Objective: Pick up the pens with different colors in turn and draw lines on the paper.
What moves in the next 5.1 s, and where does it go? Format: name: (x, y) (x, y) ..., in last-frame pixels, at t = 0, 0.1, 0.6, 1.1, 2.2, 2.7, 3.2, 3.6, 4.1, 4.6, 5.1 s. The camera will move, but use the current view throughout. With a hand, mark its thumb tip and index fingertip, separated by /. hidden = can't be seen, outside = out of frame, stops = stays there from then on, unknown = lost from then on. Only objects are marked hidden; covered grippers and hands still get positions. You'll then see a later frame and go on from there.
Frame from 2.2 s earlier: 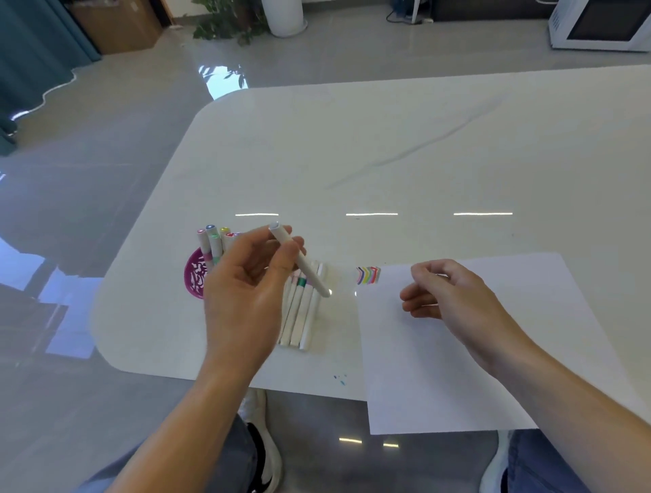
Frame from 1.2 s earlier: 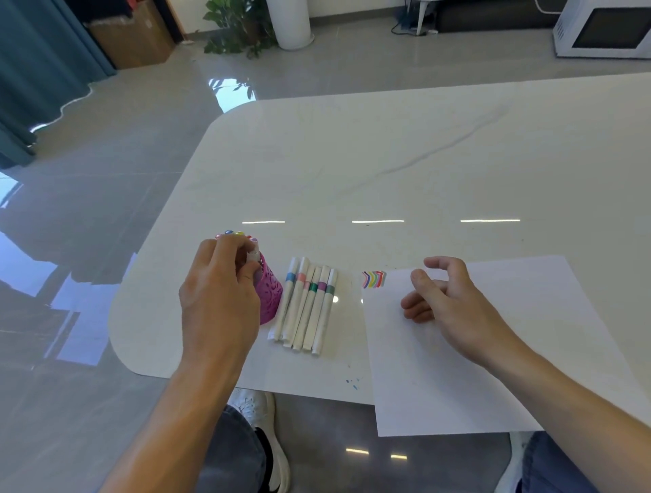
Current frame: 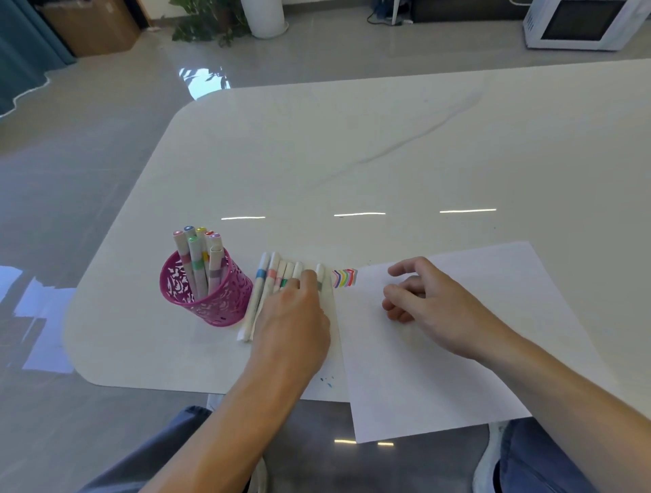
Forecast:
white marker with grey-green band: (320, 280) (326, 285) (395, 281) (391, 292) (413, 294) (408, 269) (398, 264) (395, 274) (390, 276) stops
white cap of grey-green marker: hidden hidden hidden hidden (369, 293) (363, 305) (358, 315) stops
left hand: (314, 300)/(315, 278) (329, 297)/(325, 265) (395, 290)/(391, 271) (383, 291)/(380, 295) (363, 288)/(371, 293) (352, 300)/(358, 295) (356, 314)/(360, 312) (354, 320)/(359, 311) stops
right hand: (385, 285)/(388, 276) (383, 285)/(382, 283) (390, 266)/(388, 289) (385, 294)/(386, 305) (381, 294)/(425, 312) (405, 267)/(386, 256) (366, 264)/(371, 271) (372, 270)/(386, 273) (367, 273)/(383, 275) (371, 275)/(386, 276) (373, 279)/(387, 279)

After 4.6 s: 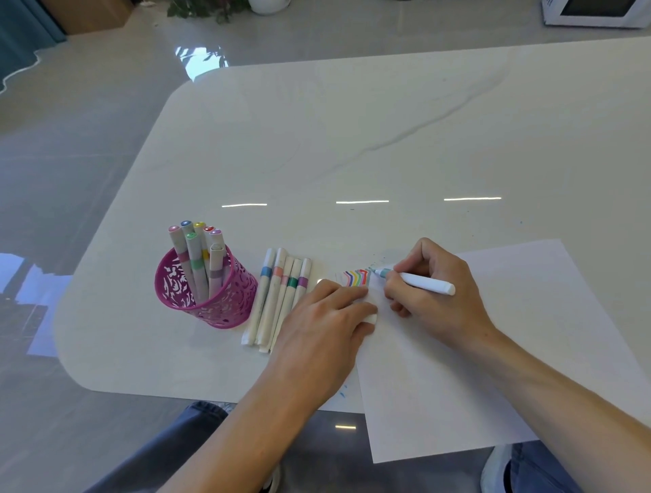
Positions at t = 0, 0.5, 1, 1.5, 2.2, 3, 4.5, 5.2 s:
white marker with grey-green band: (417, 281) (418, 283) (419, 285) (430, 266) (457, 253) (435, 261) (217, 258) (220, 264)
white cap of grey-green marker: (370, 318) (371, 320) (371, 319) (366, 317) (365, 278) (372, 281) hidden hidden
left hand: (367, 324)/(372, 314) (367, 325)/(369, 316) (370, 324)/(372, 318) (365, 319)/(372, 308) (376, 286)/(374, 270) (375, 286)/(385, 267) (214, 239)/(207, 218) (266, 263)/(262, 247)
right hand: (387, 275)/(403, 276) (389, 280)/(405, 280) (389, 285)/(405, 284) (400, 259)/(408, 260) (449, 246)/(440, 260) (427, 254)/(418, 270) (393, 290)/(393, 277) (394, 292)/(392, 279)

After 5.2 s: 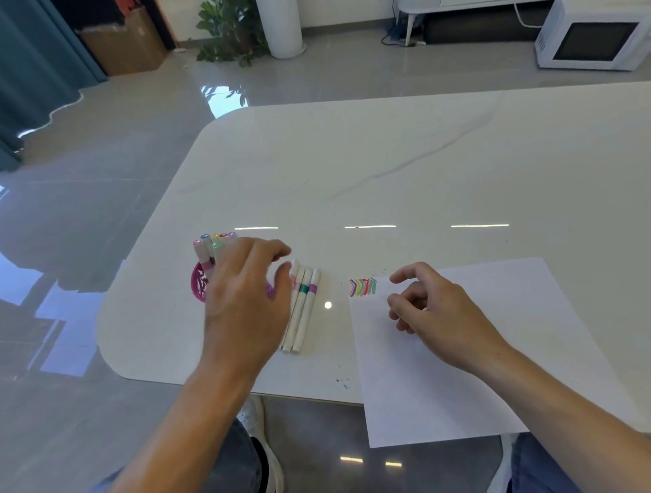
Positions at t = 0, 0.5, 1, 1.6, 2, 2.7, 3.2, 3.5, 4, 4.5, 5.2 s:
white marker with purple band: (306, 311) (318, 280) (364, 290) (409, 296) (406, 306) (415, 302) (412, 272) (401, 287) (422, 280) (415, 285) (419, 287)
white cap of purple marker: hidden hidden hidden hidden hidden (371, 295) (368, 316) (371, 322) stops
left hand: (284, 266)/(282, 252) (321, 302)/(316, 283) (366, 297)/(360, 281) (380, 293)/(381, 270) (383, 304)/(381, 303) (358, 296)/(374, 293) (368, 317)/(374, 312) (374, 323)/(378, 315) stops
right hand: (392, 296)/(390, 284) (401, 299)/(400, 292) (387, 289)/(389, 301) (392, 294)/(384, 298) (387, 306)/(397, 313) (388, 296)/(424, 316) (410, 270)/(397, 262) (410, 279)/(384, 269) (400, 270)/(401, 272) (392, 281)/(406, 284) (395, 284)/(410, 286)

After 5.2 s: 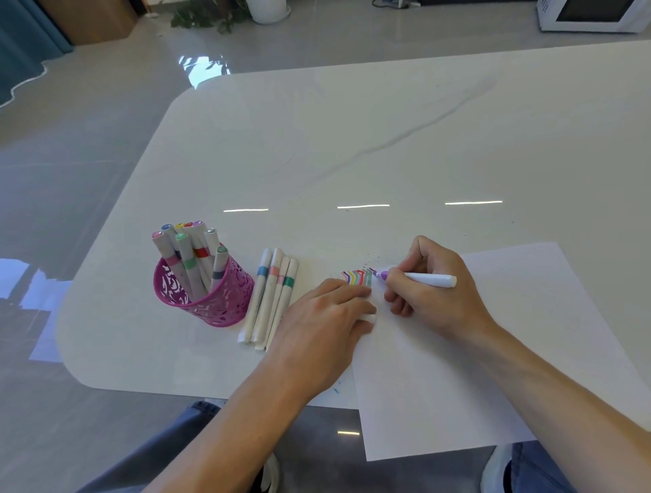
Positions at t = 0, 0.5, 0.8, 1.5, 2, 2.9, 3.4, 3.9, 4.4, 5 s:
white marker with purple band: (417, 278) (419, 280) (421, 281) (450, 275) (455, 260) (428, 273) (417, 275) (248, 257) (197, 239) (205, 255)
white cap of purple marker: (368, 318) (368, 319) (369, 319) (367, 300) (359, 275) (369, 291) (361, 290) hidden hidden hidden
left hand: (368, 320)/(373, 309) (369, 319)/(373, 309) (369, 319)/(374, 309) (367, 304)/(373, 293) (361, 283)/(366, 268) (368, 298)/(379, 279) (361, 295)/(374, 285) (240, 234)/(237, 215) (205, 237)/(200, 213) (204, 249)/(213, 237)
right hand: (390, 275)/(407, 277) (388, 278)/(410, 280) (389, 281)/(412, 281) (419, 278)/(418, 271) (433, 256)/(430, 268) (414, 275)/(409, 284) (413, 274)/(393, 281) (411, 293)/(406, 289) (408, 302)/(402, 304) (402, 301)/(396, 303)

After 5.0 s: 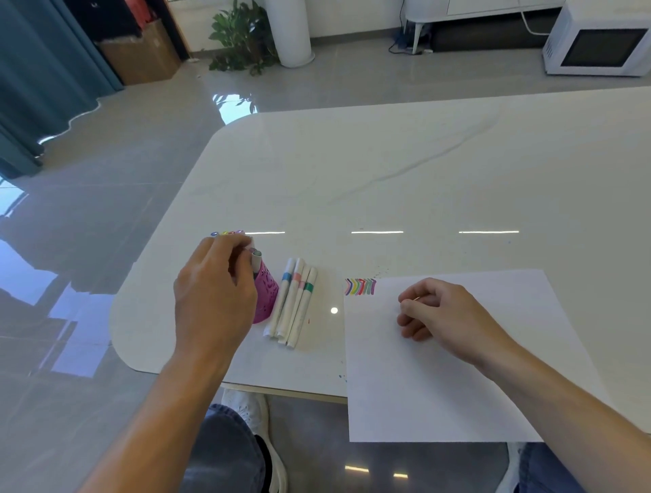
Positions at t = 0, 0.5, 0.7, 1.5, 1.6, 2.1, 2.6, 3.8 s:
white marker with teal band: (302, 308) (302, 308) (314, 283) (360, 291) (377, 294) (401, 300) (403, 306) (406, 291)
left hand: (246, 251)/(253, 242) (310, 303)/(307, 283) (301, 307)/(299, 275) (360, 302)/(357, 277) (377, 307)/(376, 284) (381, 297)/(382, 268) (377, 303)/(382, 302) (377, 331)/(379, 321)
right hand: (408, 306)/(403, 307) (411, 304)/(404, 305) (410, 303)/(405, 305) (390, 295)/(385, 303) (385, 289)/(380, 298) (393, 303)/(402, 319) (388, 310)/(395, 316) (416, 284)/(392, 274)

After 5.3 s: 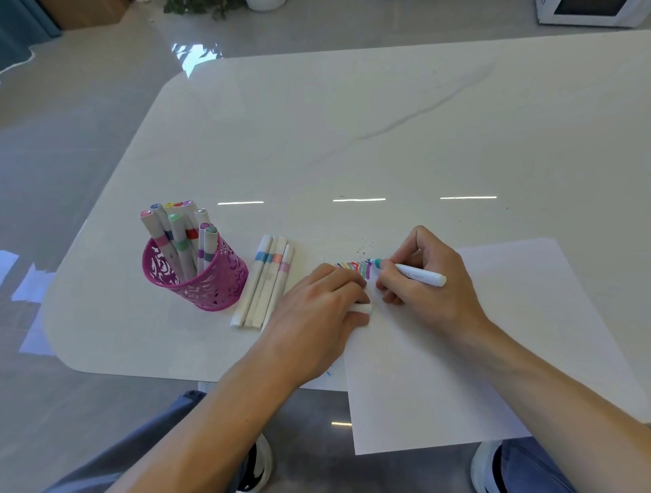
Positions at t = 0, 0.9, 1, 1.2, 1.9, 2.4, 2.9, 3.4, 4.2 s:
white marker with teal band: (410, 271) (415, 272) (415, 271) (415, 272) (417, 273) (419, 271) (436, 248) (438, 246) (412, 262)
white cap of teal marker: (360, 308) (362, 309) (361, 309) (361, 309) (362, 310) (363, 309) (358, 301) (354, 275) (354, 278)
left hand: (367, 310)/(365, 301) (366, 313)/(363, 304) (367, 313)/(363, 302) (368, 312)/(364, 301) (367, 309)/(365, 301) (367, 310)/(365, 298) (359, 307)/(361, 293) (355, 282)/(366, 271) (348, 278)/(364, 267)
right hand: (382, 265)/(398, 266) (386, 267)/(404, 268) (385, 265)/(403, 268) (385, 267)/(402, 270) (387, 270)/(406, 273) (391, 270)/(410, 271) (404, 242)/(410, 241) (426, 237)/(409, 254) (406, 254)/(379, 266)

